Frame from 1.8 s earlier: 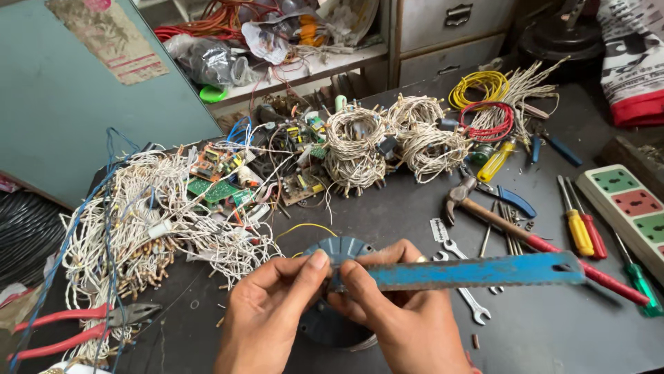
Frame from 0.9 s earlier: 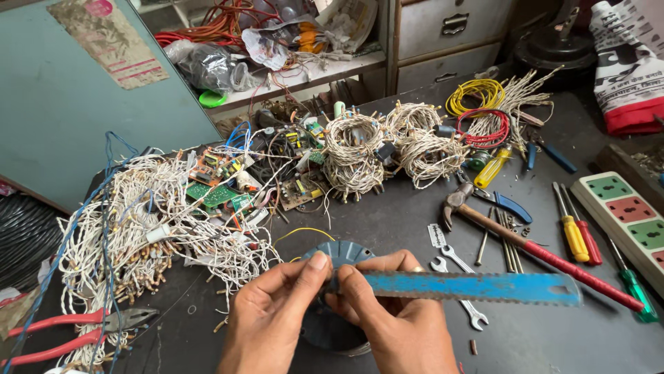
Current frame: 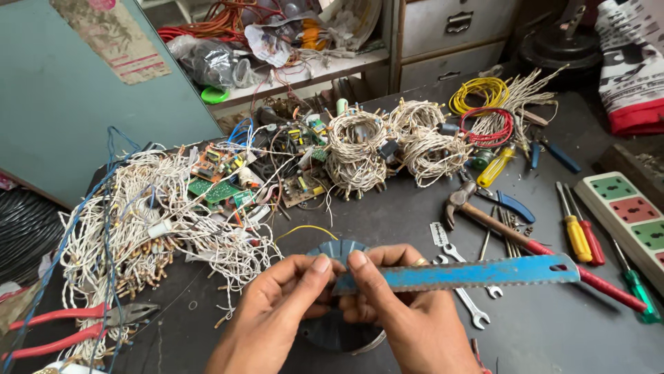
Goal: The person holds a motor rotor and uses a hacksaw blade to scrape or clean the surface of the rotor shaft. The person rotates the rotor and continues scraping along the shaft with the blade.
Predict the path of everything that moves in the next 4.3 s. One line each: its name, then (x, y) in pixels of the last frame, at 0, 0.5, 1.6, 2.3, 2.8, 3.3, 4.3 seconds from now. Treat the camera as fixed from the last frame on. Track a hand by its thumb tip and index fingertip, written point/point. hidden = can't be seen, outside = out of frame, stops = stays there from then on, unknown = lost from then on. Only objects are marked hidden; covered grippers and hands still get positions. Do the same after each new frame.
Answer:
blue hacksaw blade: (456, 275) (451, 268) (446, 259) (456, 269) (467, 275) (461, 264) (480, 273)
left hand: (322, 262)/(339, 272) (311, 259)/(323, 269) (317, 259)/(325, 271) (322, 256)/(329, 270) (325, 260)/(332, 274) (322, 257)/(332, 273) (358, 263)/(346, 254)
right hand: (363, 262)/(366, 271) (354, 270)/(351, 258) (353, 267)/(348, 264) (360, 269)/(358, 266) (357, 267)/(356, 265) (358, 267)/(354, 266) (373, 264)/(373, 264)

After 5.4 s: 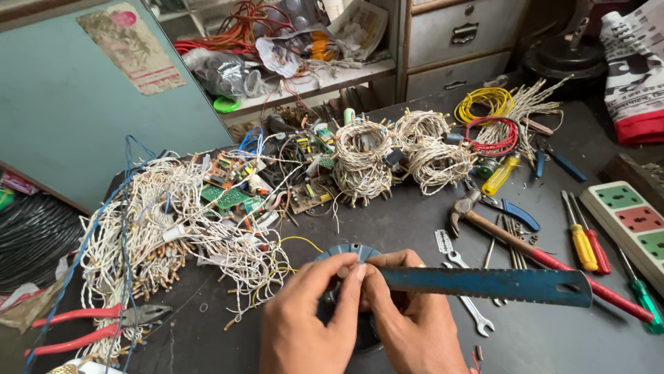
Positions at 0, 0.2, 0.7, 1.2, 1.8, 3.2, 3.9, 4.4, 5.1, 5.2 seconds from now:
blue hacksaw blade: (477, 283) (472, 281) (485, 279) (478, 278) (453, 264) (452, 267) (443, 266) (475, 255) (461, 264) (456, 262)
round blue-gray motor rotor with shaft and yellow wires: (351, 298) (348, 297) (342, 304) (349, 306) (347, 300) (346, 304) (345, 306) (350, 304) (344, 312) (342, 311)
left hand: (355, 274)/(345, 252) (352, 270)/(345, 252) (317, 265)/(313, 243) (346, 284)/(331, 258) (327, 281)/(329, 256) (325, 279)/(335, 270) (320, 277)/(329, 271) (360, 286)/(343, 262) (342, 274)/(329, 269) (336, 277)/(330, 281)
right hand: (367, 273)/(366, 268) (368, 272)/(366, 274) (384, 259)/(382, 264) (377, 264)/(375, 266) (366, 278)/(359, 267) (370, 270)/(358, 264) (360, 277)/(352, 272) (378, 268)/(376, 259) (365, 281)/(362, 278) (364, 283)/(362, 276)

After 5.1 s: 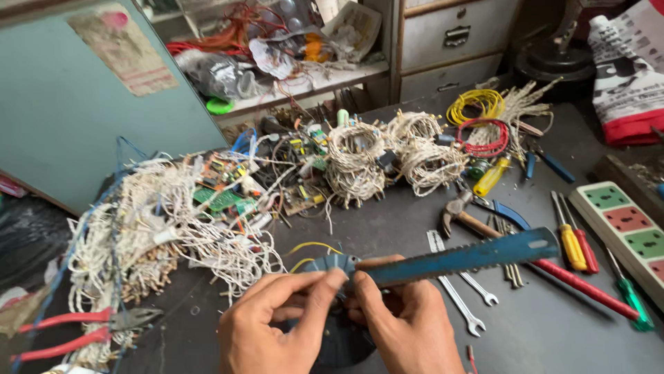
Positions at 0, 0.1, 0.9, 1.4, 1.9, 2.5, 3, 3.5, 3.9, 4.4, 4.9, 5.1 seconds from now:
blue hacksaw blade: (454, 260) (449, 258) (436, 248) (442, 275) (447, 271) (433, 259) (421, 268) (420, 267) (421, 269) (431, 268) (444, 287) (443, 291)
left hand: (335, 271)/(323, 266) (329, 273)/(324, 278) (322, 279)/(328, 269) (312, 275)/(322, 273) (316, 276)/(323, 281) (318, 274)/(334, 277) (316, 273)/(326, 271) (317, 273)/(326, 273) (317, 271)/(328, 270) (314, 270)/(323, 271) stops
right hand: (359, 277)/(356, 274) (358, 280)/(356, 273) (356, 277)/(347, 273) (350, 278)/(343, 275) (350, 275)/(341, 272) (356, 271)/(341, 266) (361, 272)/(342, 278) (357, 270)/(340, 272) (358, 268)/(345, 269) (358, 271)/(346, 270) (356, 275)/(348, 274) (354, 276)/(348, 280)

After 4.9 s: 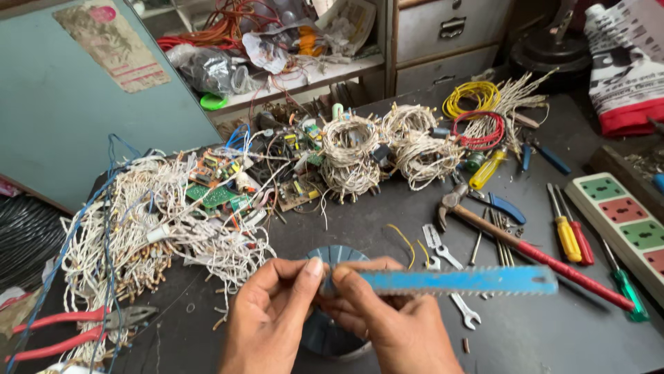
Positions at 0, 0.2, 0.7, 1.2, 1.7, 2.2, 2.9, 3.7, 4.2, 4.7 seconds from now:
blue hacksaw blade: (440, 282) (440, 286) (428, 254) (420, 240) (415, 234) (414, 224) (408, 210) (427, 238) (445, 261) (422, 236)
left hand: (311, 265)/(319, 269) (313, 268)/(320, 271) (310, 272)/(322, 272) (310, 273)/(318, 273) (312, 273)/(318, 275) (317, 273)/(319, 278) (318, 278)/(319, 281) (313, 272)/(322, 264) stops
right hand: (351, 271)/(344, 270) (350, 272)/(344, 276) (348, 273)/(332, 275) (348, 266)/(336, 267) (350, 264)/(337, 269) (346, 263)/(333, 277) (347, 266)/(334, 279) (359, 263)/(349, 267) (353, 274)/(346, 268) (350, 266)/(337, 263)

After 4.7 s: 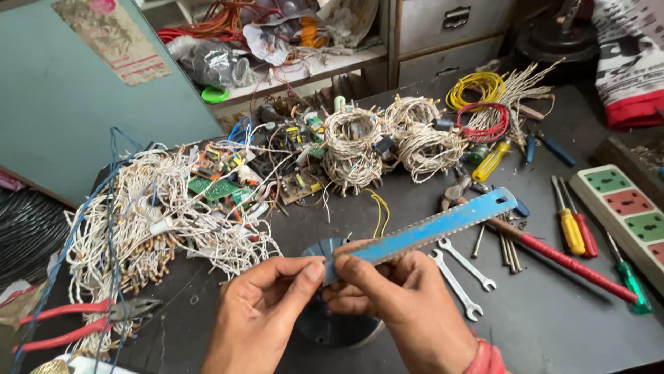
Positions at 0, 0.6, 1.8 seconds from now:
blue hacksaw blade: (421, 234) (429, 247) (422, 235)

